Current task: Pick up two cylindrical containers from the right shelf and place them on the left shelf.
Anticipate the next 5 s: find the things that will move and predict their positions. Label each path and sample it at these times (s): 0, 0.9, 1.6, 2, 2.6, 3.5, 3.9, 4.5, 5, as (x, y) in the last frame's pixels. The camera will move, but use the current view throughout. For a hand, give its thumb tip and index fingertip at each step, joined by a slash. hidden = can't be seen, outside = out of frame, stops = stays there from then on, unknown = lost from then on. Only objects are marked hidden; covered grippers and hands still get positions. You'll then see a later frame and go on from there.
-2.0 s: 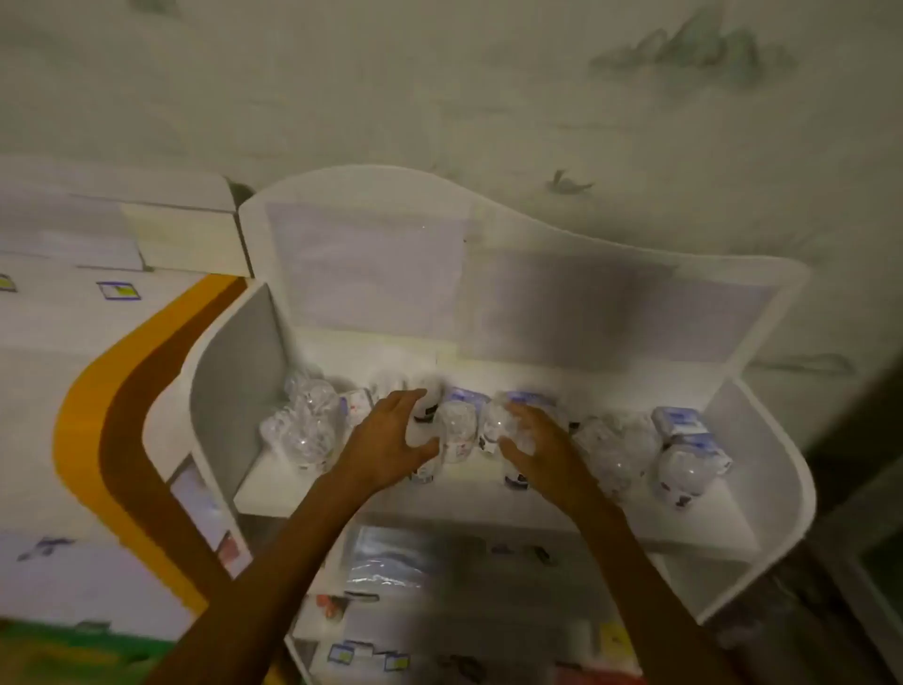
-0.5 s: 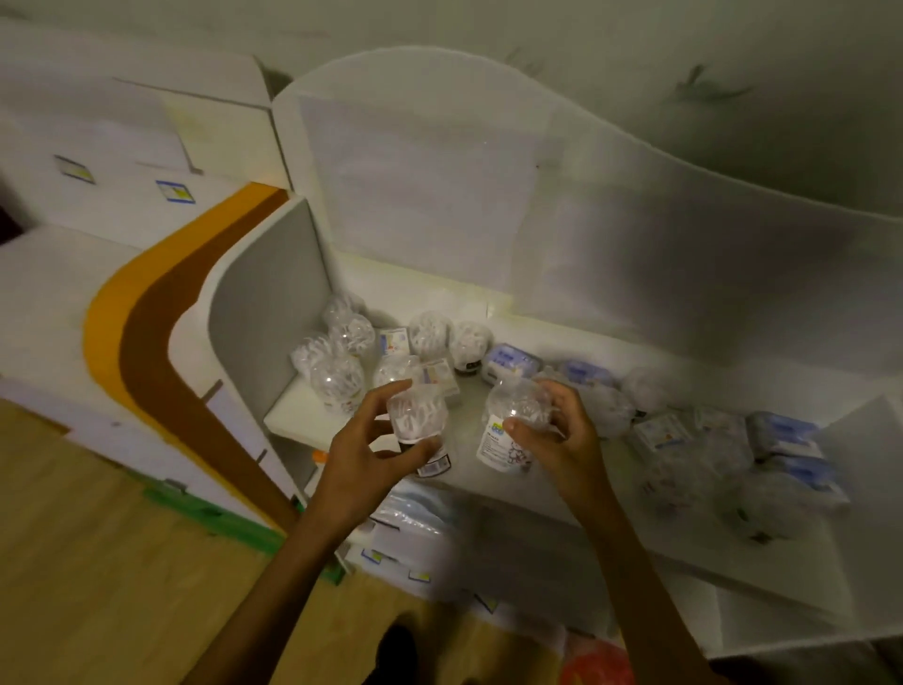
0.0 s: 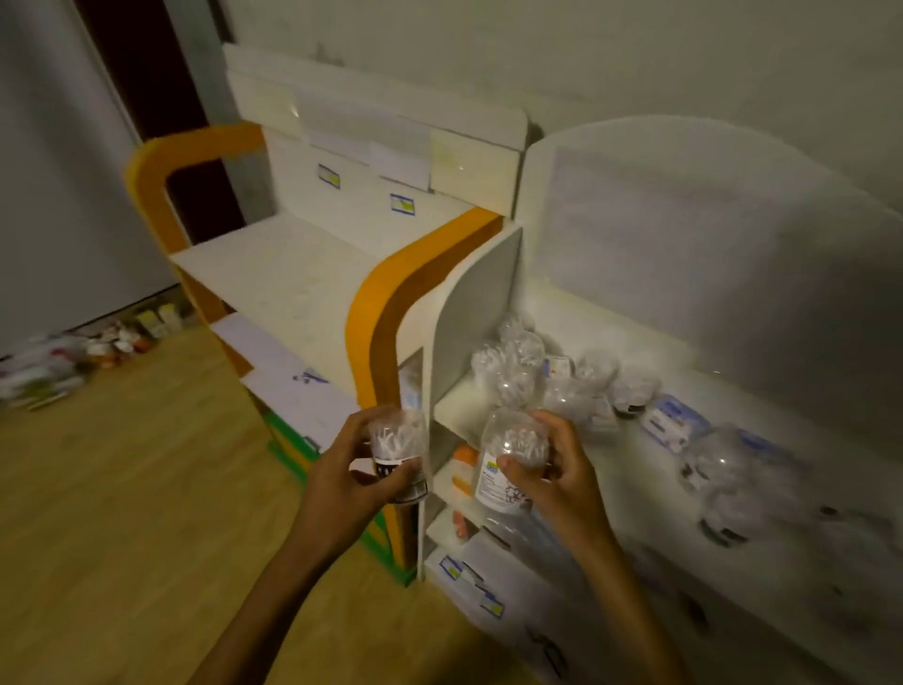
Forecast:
small clear cylindrical container with black label: (399, 455) (177, 311) (305, 238) (331, 242) (349, 250) stops
clear domed cylindrical container with white label: (511, 460) (271, 325) (362, 271) (392, 270) stops
left hand: (419, 458)/(397, 409) (172, 307)/(164, 275) (301, 233)/(305, 210) (325, 239)/(333, 217) (339, 258)/(353, 231) (280, 317)/(315, 299) (281, 466)/(334, 451) (601, 526)/(644, 495) (727, 544)/(754, 479)
right hand: (501, 464)/(526, 415) (245, 312)/(271, 284) (342, 255)/(362, 246) (364, 260)/(394, 247) (361, 263)/(391, 248) (280, 330)/(313, 318) (289, 550)/(339, 555) (651, 648)/(704, 636) (835, 607)/outside

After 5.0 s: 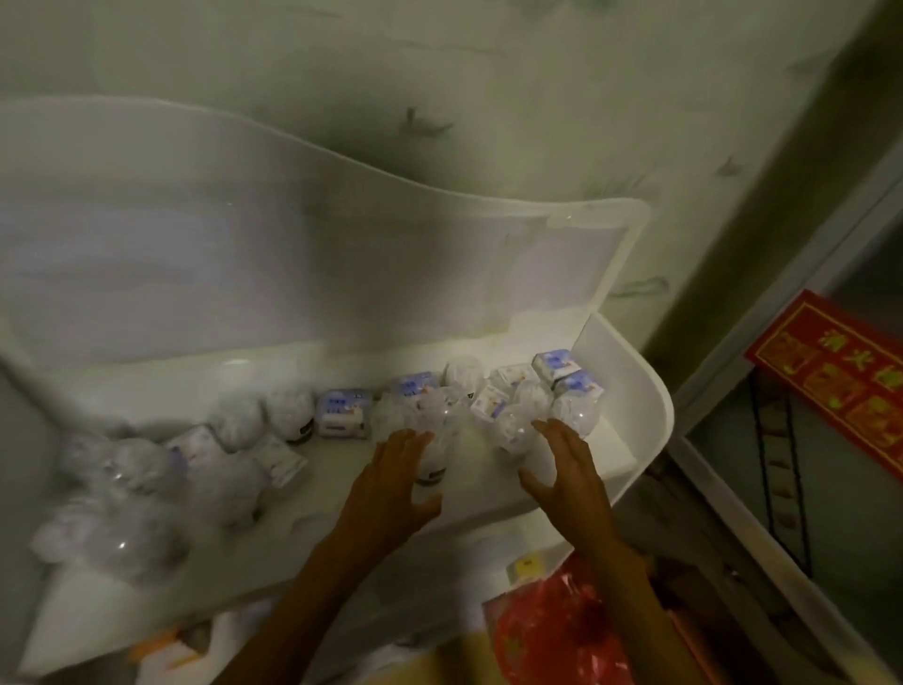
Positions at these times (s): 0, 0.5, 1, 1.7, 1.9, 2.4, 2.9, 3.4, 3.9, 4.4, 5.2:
small clear cylindrical container with black label: (430, 452) (446, 459) (447, 466) outside outside hidden hidden outside outside outside outside
clear domed cylindrical container with white label: (518, 429) (516, 432) (517, 429) outside outside outside outside outside outside outside outside
left hand: (446, 493)/(429, 426) (469, 483)/(451, 435) (492, 479)/(448, 435) outside unknown
right hand: (515, 471)/(535, 422) (514, 449)/(527, 407) (527, 447)/(543, 390) outside/(143, 661) outside unknown

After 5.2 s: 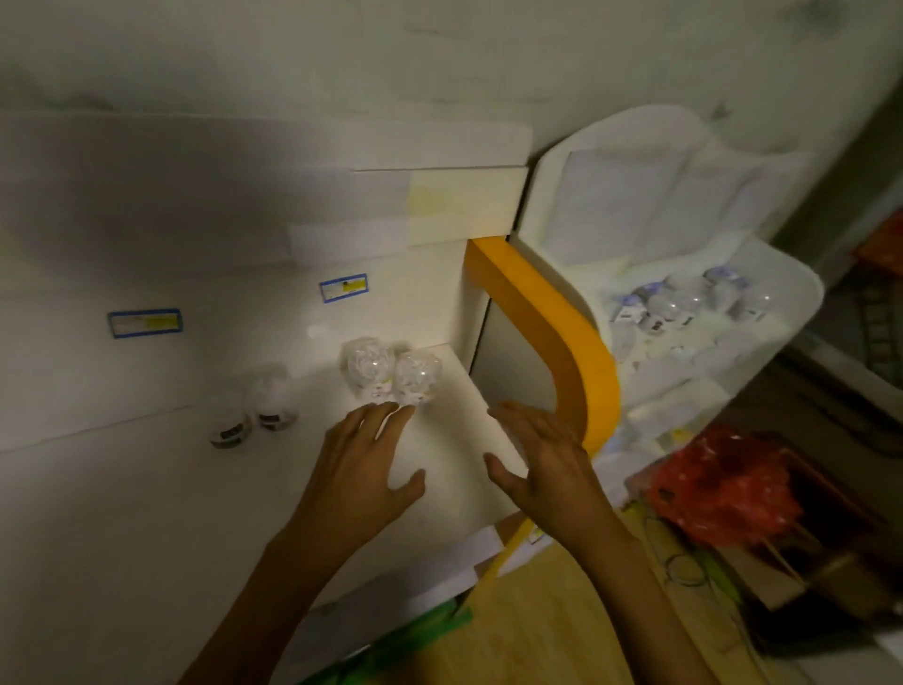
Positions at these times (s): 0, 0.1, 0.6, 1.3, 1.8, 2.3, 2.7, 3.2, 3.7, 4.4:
clear domed cylindrical container with white label: (659, 312) (659, 312) (659, 312) (659, 312) (659, 312) (672, 316) (691, 306) (756, 349) (761, 607) (317, 630)
clear domed cylindrical container with white label: (687, 305) (687, 305) (687, 305) (687, 305) (687, 305) (691, 304) (705, 291) (733, 307) (719, 484) (368, 496)
left hand: (424, 469)/(408, 409) (491, 491)/(473, 427) (793, 564)/(760, 499) (761, 361)/(749, 323) (689, 324)/(679, 282) (693, 326)/(682, 293) (719, 313)/(690, 280) (779, 347)/(746, 318) (755, 587)/(743, 587) (344, 602)/(235, 591)
right hand: (486, 456)/(491, 414) (549, 475)/(550, 432) (861, 578)/(851, 526) (804, 382)/(804, 356) (716, 322)/(715, 294) (699, 316)/(690, 287) (714, 297)/(706, 268) (751, 315)/(734, 272) (761, 497)/(695, 433) (381, 511)/(353, 443)

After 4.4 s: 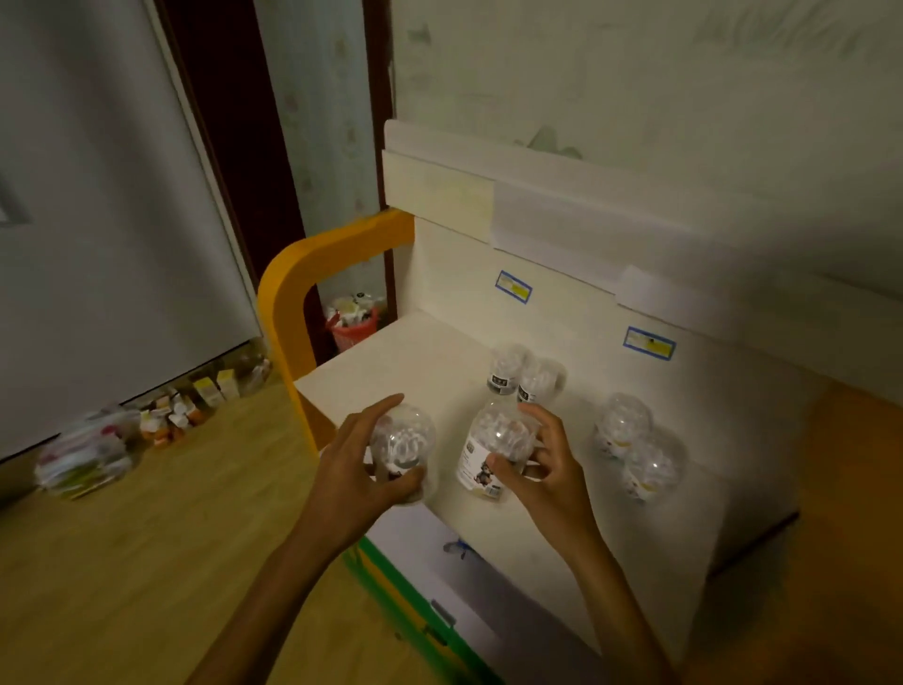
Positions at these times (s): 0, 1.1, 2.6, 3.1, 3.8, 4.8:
clear domed cylindrical container with white label: (402, 452) (576, 437) (589, 448) stops
clear domed cylindrical container with white label: (497, 449) (634, 497) (645, 501) stops
left hand: (425, 468)/(400, 394) (575, 453)/(590, 408) outside outside unknown
right hand: (491, 462)/(517, 407) (609, 505)/(654, 491) outside unknown

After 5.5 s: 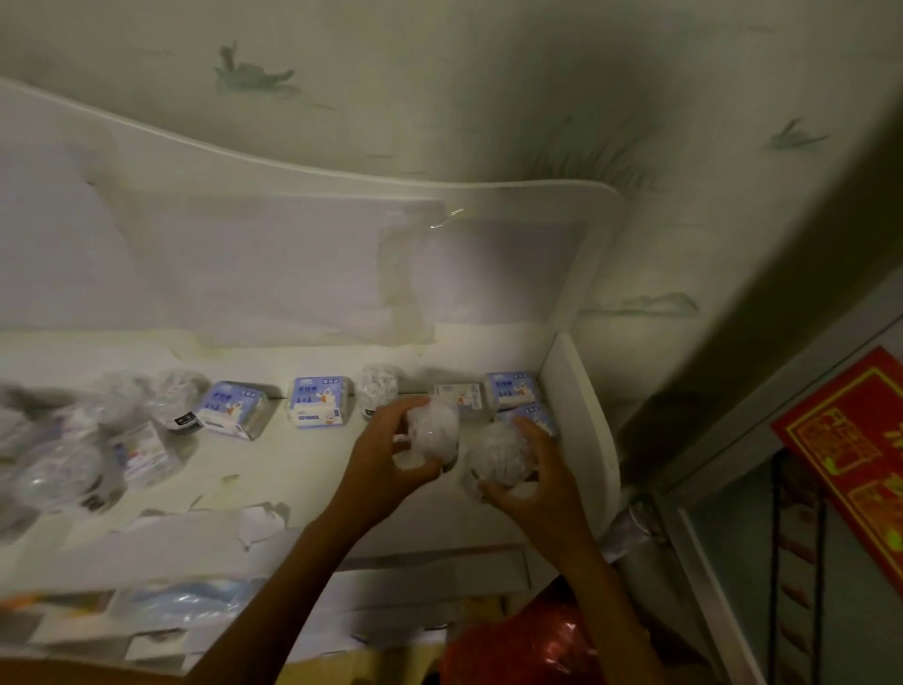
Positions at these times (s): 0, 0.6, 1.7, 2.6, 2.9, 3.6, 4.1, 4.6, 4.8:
small clear cylindrical container with black label: (433, 432) (26, 591) outside outside outside outside outside stops
clear domed cylindrical container with white label: (499, 459) (202, 527) outside outside outside outside outside stops
left hand: (449, 459)/(428, 403) (6, 637)/outside unknown
right hand: (475, 481)/(515, 412) (190, 560)/(215, 471) outside outside outside outside outside outside outside

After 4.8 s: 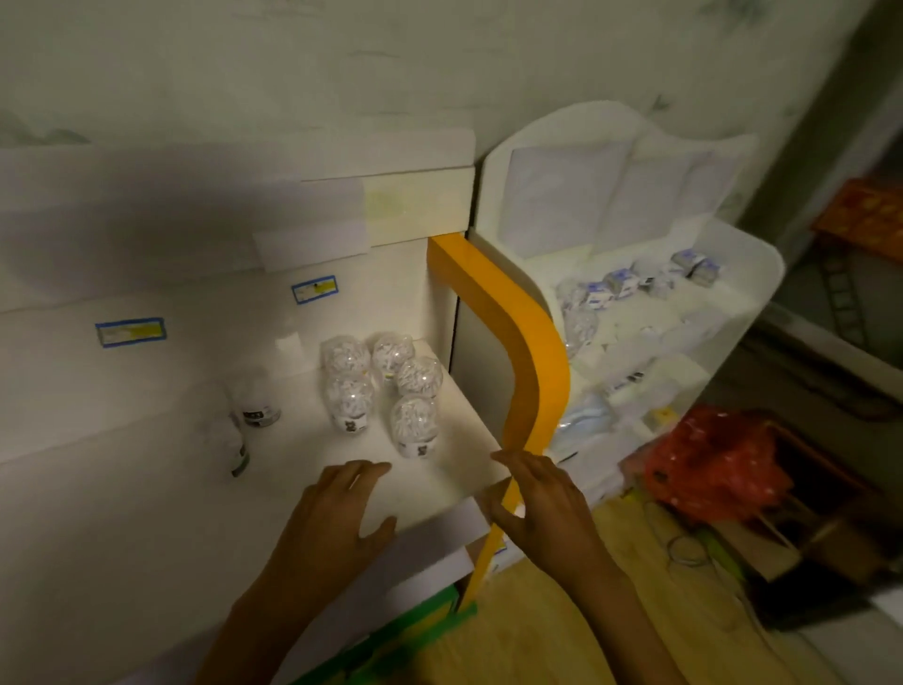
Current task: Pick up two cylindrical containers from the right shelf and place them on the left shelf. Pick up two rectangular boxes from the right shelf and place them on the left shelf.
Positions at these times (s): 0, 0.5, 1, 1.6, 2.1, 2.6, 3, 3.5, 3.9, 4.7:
blue and white rectangular box: (595, 295) (595, 295) (595, 295) (595, 295) (604, 296) (612, 297) (622, 301) (668, 278) (682, 339) outside
blue and white rectangular box: (621, 282) (621, 282) (621, 282) (621, 282) (621, 282) (624, 288) (644, 285) (674, 265) (677, 304) (511, 530)
left hand: (396, 515)/(389, 468) (614, 508)/(609, 465) (749, 427)/(731, 401) (686, 308)/(662, 293) (626, 305)/(610, 280) (627, 310)/(612, 290) (636, 310)/(617, 286) (684, 279)/(661, 267) (698, 337)/(676, 324) outside
right hand: (486, 499)/(492, 459) (678, 520)/(685, 482) (802, 448)/(790, 426) (708, 317)/(704, 295) (639, 293)/(631, 270) (638, 299)/(623, 279) (650, 293)/(639, 273) (684, 270)/(674, 253) (695, 306)/(673, 287) (544, 532)/(493, 505)

